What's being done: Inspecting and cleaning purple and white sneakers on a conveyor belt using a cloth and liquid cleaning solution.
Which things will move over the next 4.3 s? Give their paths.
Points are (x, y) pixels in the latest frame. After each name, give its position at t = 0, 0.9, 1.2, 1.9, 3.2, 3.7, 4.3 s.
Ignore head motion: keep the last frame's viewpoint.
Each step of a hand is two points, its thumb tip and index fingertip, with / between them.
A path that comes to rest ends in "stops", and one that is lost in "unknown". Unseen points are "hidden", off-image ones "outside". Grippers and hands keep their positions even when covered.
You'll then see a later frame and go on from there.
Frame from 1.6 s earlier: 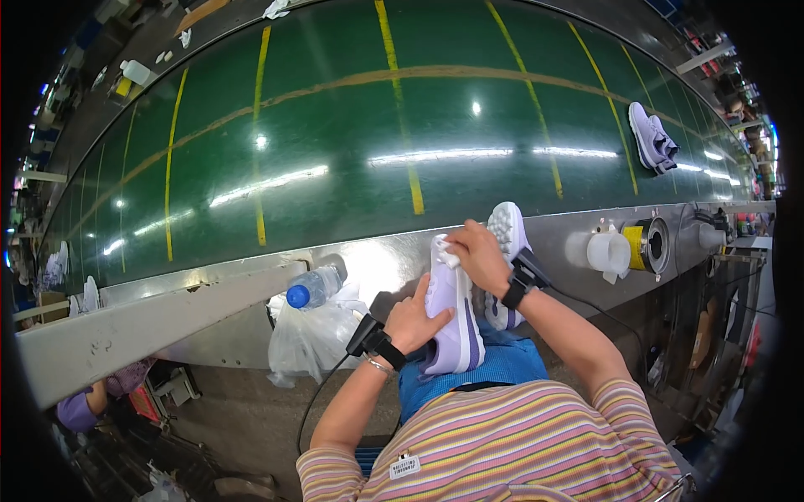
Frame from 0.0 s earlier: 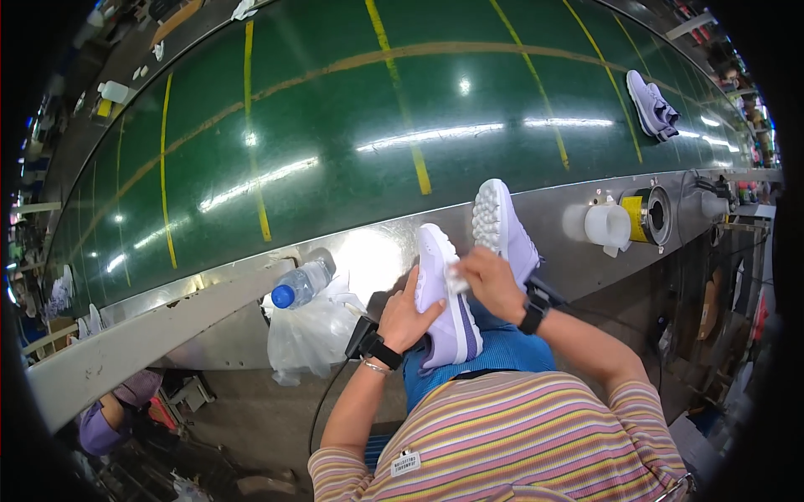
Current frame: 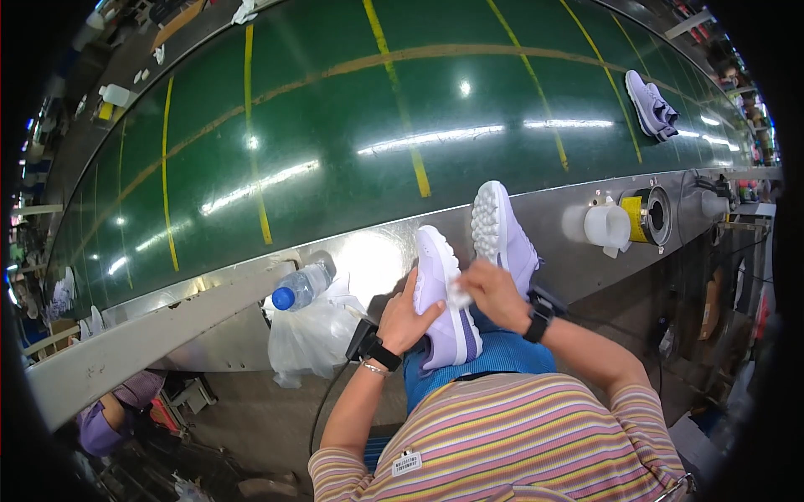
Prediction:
purple and white sneaker: (445, 301) (474, 250) (474, 250) (474, 250) (460, 266) (450, 265) (439, 256)
purple and white sneaker: (504, 238) (500, 246) (486, 243) (494, 246) (508, 252) (514, 252) (501, 243)
small white cloth: (459, 295) (589, 276) (597, 276) (596, 272) (630, 245) stops
left hand: (442, 306)/(412, 269) (508, 304)/(514, 263) (507, 308)/(518, 279) (508, 310)/(514, 290) (451, 304)/(443, 272) (434, 305)/(417, 266) (435, 309)/(401, 276)
right hand: (464, 289)/(460, 285) (581, 286)/(582, 278) (591, 285)/(593, 276) (593, 282)/(595, 274) (521, 288)/(524, 249) (537, 290)/(552, 245) (518, 286)/(543, 237)

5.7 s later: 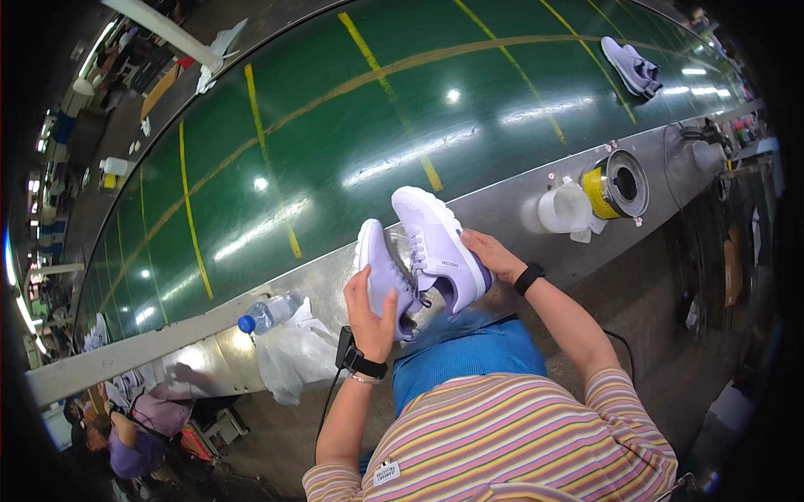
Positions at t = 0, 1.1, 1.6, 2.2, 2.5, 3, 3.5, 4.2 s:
purple and white sneaker: (441, 251) (426, 265) (423, 265) (434, 262) (439, 248) stops
small white cloth: (597, 225) (582, 233) (585, 267) (548, 268) (536, 280) (562, 317) (589, 325) (588, 316)
left hand: (391, 291)/(364, 268) (442, 275)/(402, 248) (440, 274)/(400, 246) (451, 277)/(414, 240) (513, 280)/(520, 251) (540, 301)/(539, 307) (553, 305)/(555, 309) (558, 323)/(559, 312)
right hand: (461, 236)/(451, 232) (576, 231)/(581, 227) (584, 271)/(583, 269) (553, 266)/(546, 266) (536, 276)/(530, 280) (561, 324)/(557, 315) (582, 336)/(589, 321) (579, 307)/(579, 300)

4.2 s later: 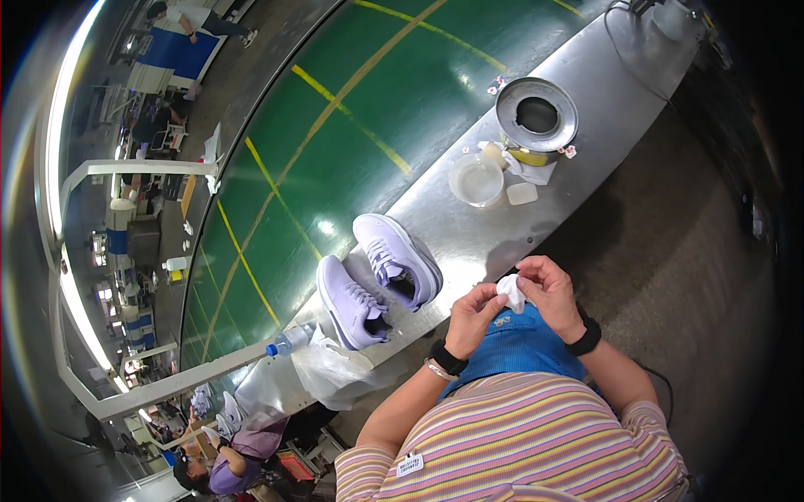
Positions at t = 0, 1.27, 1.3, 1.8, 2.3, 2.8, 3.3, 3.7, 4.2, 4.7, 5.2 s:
purple and white sneaker: (396, 261) (396, 262) (398, 262) (399, 279) (401, 279) (402, 277) (402, 276) (404, 276) (396, 277) (400, 268) (388, 257)
small white cloth: (510, 292) (449, 255) (446, 252) (408, 253) (400, 251) (386, 232) (375, 225) (365, 211) (544, 208) (526, 195) (451, 255)
left hand: (503, 302)/(506, 289) (413, 264)/(363, 256) (411, 259)/(363, 253) (388, 287)/(366, 267) (391, 290)/(366, 269) (392, 289)/(368, 268) (393, 289)/(368, 267) (392, 289)/(369, 267) (383, 284)/(362, 268) (390, 270)/(368, 262) (373, 258)/(356, 252)
right hand: (520, 280)/(519, 272) (448, 255)/(448, 250) (444, 253)/(443, 248) (401, 254)/(402, 248) (394, 255)/(398, 248) (379, 237)/(382, 230) (371, 231)/(375, 227) (362, 213)/(364, 209) (542, 211)/(541, 205) (533, 192)/(526, 182) (455, 259)/(450, 252)

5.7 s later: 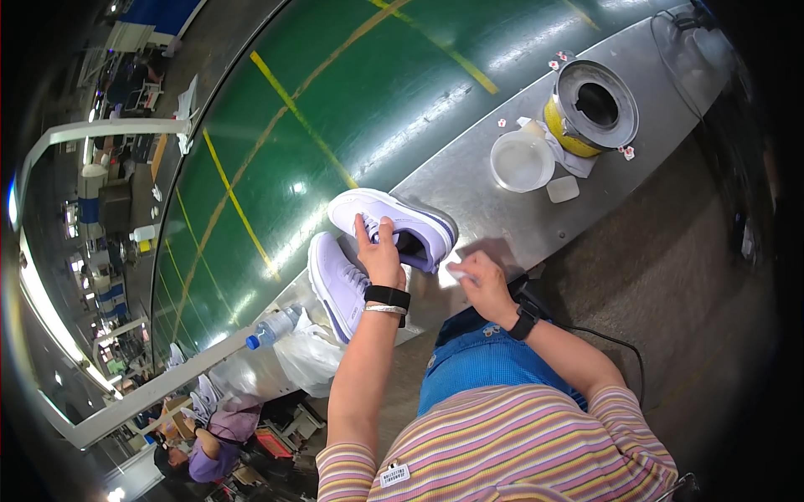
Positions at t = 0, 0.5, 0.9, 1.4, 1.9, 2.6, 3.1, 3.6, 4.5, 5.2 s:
purple and white sneaker: (337, 284) (337, 284) (337, 284) (337, 284) (337, 284) (337, 284) (337, 284) (337, 284) (357, 272) (333, 258)
purple and white sneaker: (393, 227) (406, 229) (423, 239) (417, 239) (429, 237) (420, 259) (420, 272) (395, 254) (398, 242) (345, 239)
small white cloth: (452, 269) (499, 262) (480, 236) (470, 225) (464, 268) (503, 262) (527, 227) (571, 175) stops
left hand: (384, 221)/(360, 214) (428, 261)/(434, 221) (443, 260)/(440, 228) (440, 261)/(438, 230) (438, 257)/(439, 227) (413, 299)/(411, 263) (414, 317)/(442, 291) (395, 333)/(377, 309) (322, 286)/(347, 272) (309, 277)/(329, 257)
right hand: (463, 278)/(452, 268) (491, 265)/(486, 253) (471, 242)/(468, 232) (466, 232)/(460, 225) (465, 278)/(461, 267) (495, 265)/(492, 253) (528, 228)/(530, 216) (593, 191)/(597, 169) (439, 246)/(435, 236) (370, 216)/(369, 220)

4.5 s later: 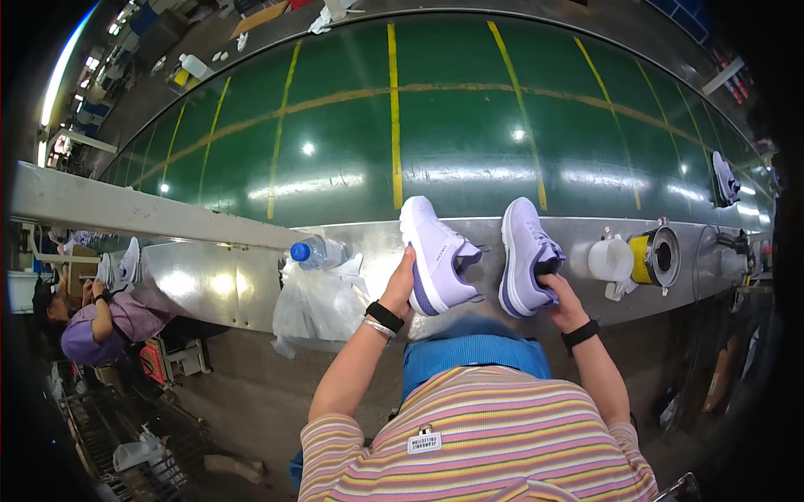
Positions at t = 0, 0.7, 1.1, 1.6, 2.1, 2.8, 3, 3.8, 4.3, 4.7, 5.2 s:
purple and white sneaker: (436, 256) (435, 230) (429, 238) (418, 245) (418, 247) (423, 245) (462, 256) (448, 298) (453, 301) (464, 295) (443, 282)
purple and white sneaker: (529, 256) (511, 227) (518, 232) (516, 235) (511, 240) (519, 248) stops
small white cloth: (624, 287) (624, 287) (624, 287) (624, 287) (624, 287) (624, 287) (624, 287) (618, 290) (619, 299) (557, 306) (511, 313)
left hand: (409, 246)/(426, 250) (411, 230)/(440, 226) (406, 240)/(445, 233) (408, 256)/(441, 248) (410, 258)/(442, 249) (411, 257)/(447, 248) (444, 262)/(485, 267) (431, 288)/(433, 284) (435, 295)/(438, 290) (455, 296)/(454, 291) (453, 308)/(435, 281)
right hand: (540, 278)/(532, 269) (533, 225)/(513, 225) (537, 245)/(517, 240) (540, 255)/(521, 247) (537, 259)/(519, 252) (538, 270)/(553, 237) (506, 232)/(484, 225) (615, 297)/(620, 290) (625, 296)/(626, 291) (553, 305)/(549, 295) (504, 312)/(504, 308)

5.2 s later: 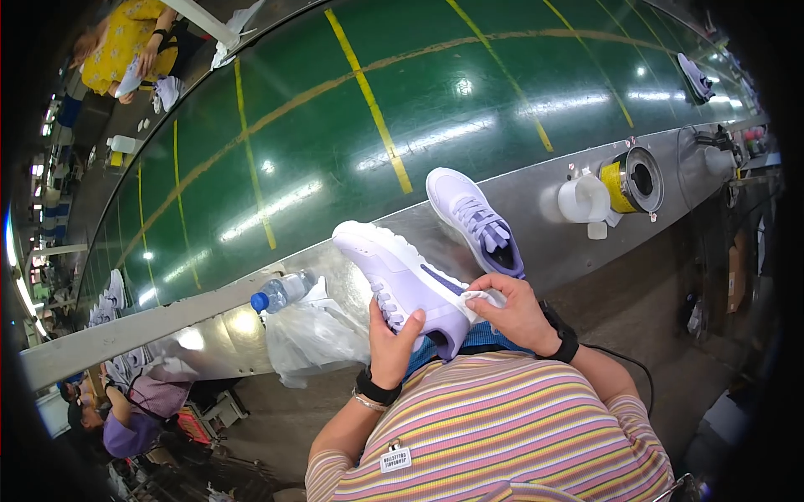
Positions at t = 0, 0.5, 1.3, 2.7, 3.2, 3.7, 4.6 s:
purple and white sneaker: (402, 286) (402, 286) hidden (398, 287) (395, 289) (389, 279) (398, 256)
small white cloth: (477, 302) (476, 302) (478, 307) (608, 223) stops
left hand: (417, 312)/(395, 287) (431, 323)/(392, 288) unknown
right hand: (471, 302)/(471, 296) (466, 302)/(471, 299) (470, 305)/(476, 304) (609, 224)/(612, 214) (606, 218)/(607, 206) (609, 237)/(615, 220) (516, 273)/(521, 249)

